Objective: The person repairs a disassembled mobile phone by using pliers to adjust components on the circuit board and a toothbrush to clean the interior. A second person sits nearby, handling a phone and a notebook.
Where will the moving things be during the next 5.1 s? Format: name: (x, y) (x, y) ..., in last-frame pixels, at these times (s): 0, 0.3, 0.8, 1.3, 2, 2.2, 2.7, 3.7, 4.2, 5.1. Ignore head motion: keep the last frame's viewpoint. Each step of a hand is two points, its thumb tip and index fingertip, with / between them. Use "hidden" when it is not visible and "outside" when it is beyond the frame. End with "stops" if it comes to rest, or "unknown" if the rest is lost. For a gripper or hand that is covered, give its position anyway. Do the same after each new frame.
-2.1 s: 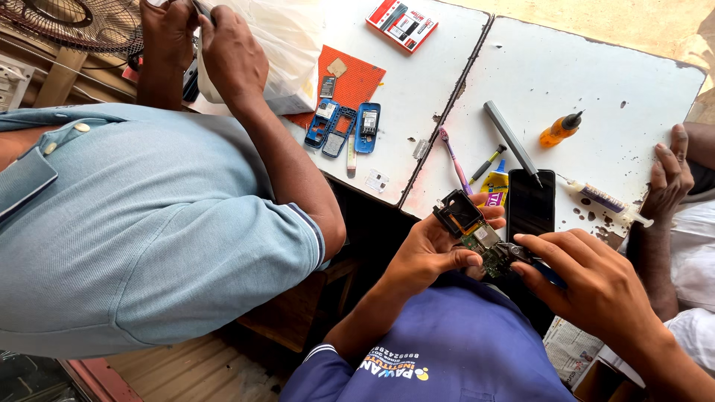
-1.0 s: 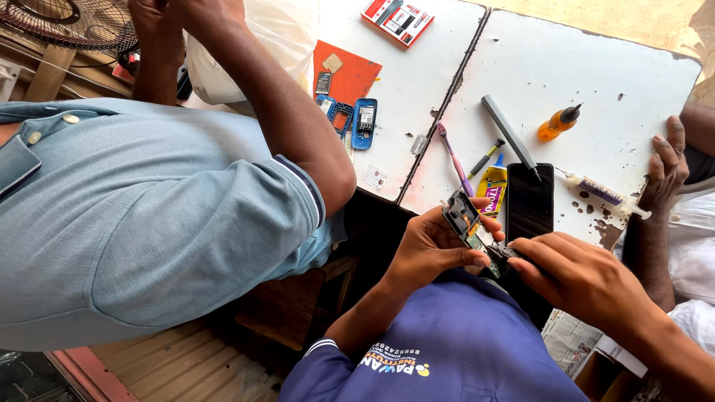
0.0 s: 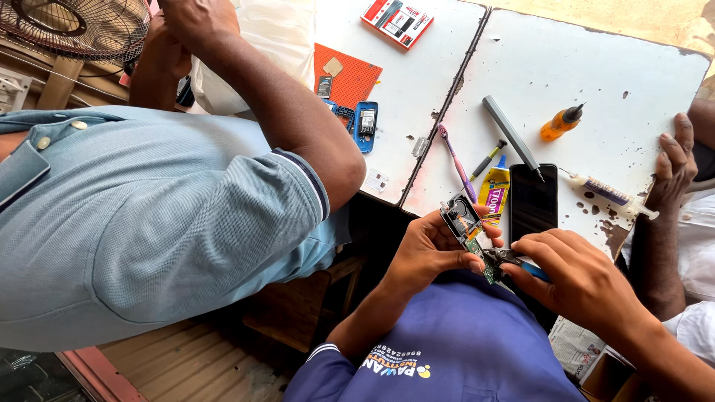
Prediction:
blue-handled pliers: (522, 265) (524, 264) (524, 258) (521, 262) (523, 261) (523, 263) (522, 268) (521, 265) (518, 259) (502, 260)
left hand: (478, 259)/(485, 210) (477, 259)/(488, 213) (475, 268)/(490, 222) (477, 262)/(490, 217) (474, 267)/(484, 219) (476, 265)/(485, 217) (476, 274)/(489, 220) (477, 274)/(485, 221) (476, 270)/(484, 224) (474, 263)/(481, 218)

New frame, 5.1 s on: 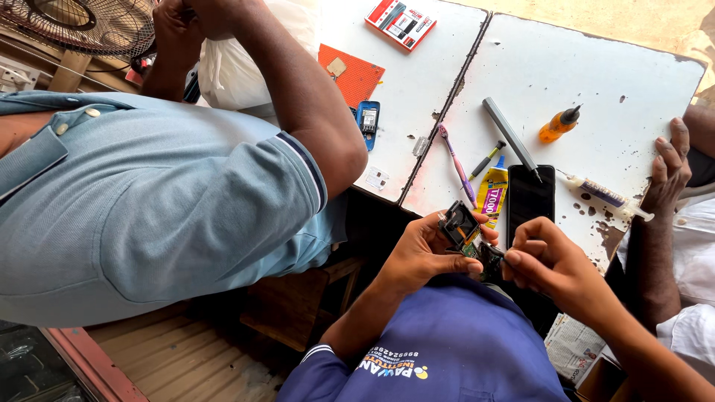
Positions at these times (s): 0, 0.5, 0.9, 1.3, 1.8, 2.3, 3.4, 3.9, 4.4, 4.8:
blue-handled pliers: (503, 261) (517, 261) (533, 260) (525, 258) (526, 258) (510, 264) (532, 260) (525, 261) stops
left hand: (475, 263)/(482, 219) (478, 259)/(481, 219) (475, 262)/(478, 208) (487, 265)/(475, 196) (494, 266)/(482, 202) (478, 262)/(482, 206) (477, 265)/(476, 214) (490, 264)/(480, 221) (490, 265)/(483, 218) (484, 272)/(482, 220)
right hand: (512, 254)/(518, 245) (515, 257)/(524, 247) (521, 262)/(537, 243) (508, 266)/(537, 242) (510, 264)/(536, 244) (514, 257)/(517, 256) (520, 267)/(530, 250) (509, 268)/(529, 246) (509, 266)/(522, 256) (509, 270)/(523, 251)

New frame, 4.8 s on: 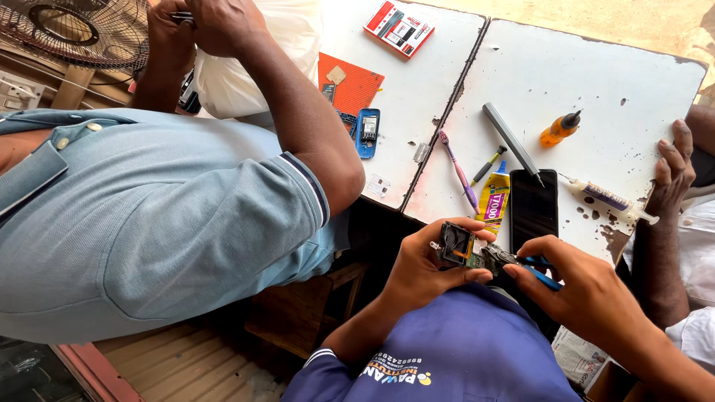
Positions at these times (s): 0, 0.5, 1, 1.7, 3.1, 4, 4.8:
disassembled phone with green circuit board: (470, 250) (473, 251) (474, 253) (467, 245) (472, 253) (480, 237) (484, 239)
blue-handled pliers: (526, 267) (526, 266) (525, 265) (508, 269) (527, 282) (534, 273) (539, 264)
left hand: (485, 276)/(482, 225) (493, 270)/(481, 227) (498, 270)/(484, 226) (476, 274)/(484, 223) (471, 281)/(491, 237) (478, 261)/(484, 231) (474, 259)/(480, 230)
right hand: (511, 275)/(525, 255) (511, 275)/(528, 252) (508, 270)/(526, 250) (516, 269)/(524, 263) (518, 266)/(522, 281) (520, 247)/(528, 270) (534, 272)/(531, 263)

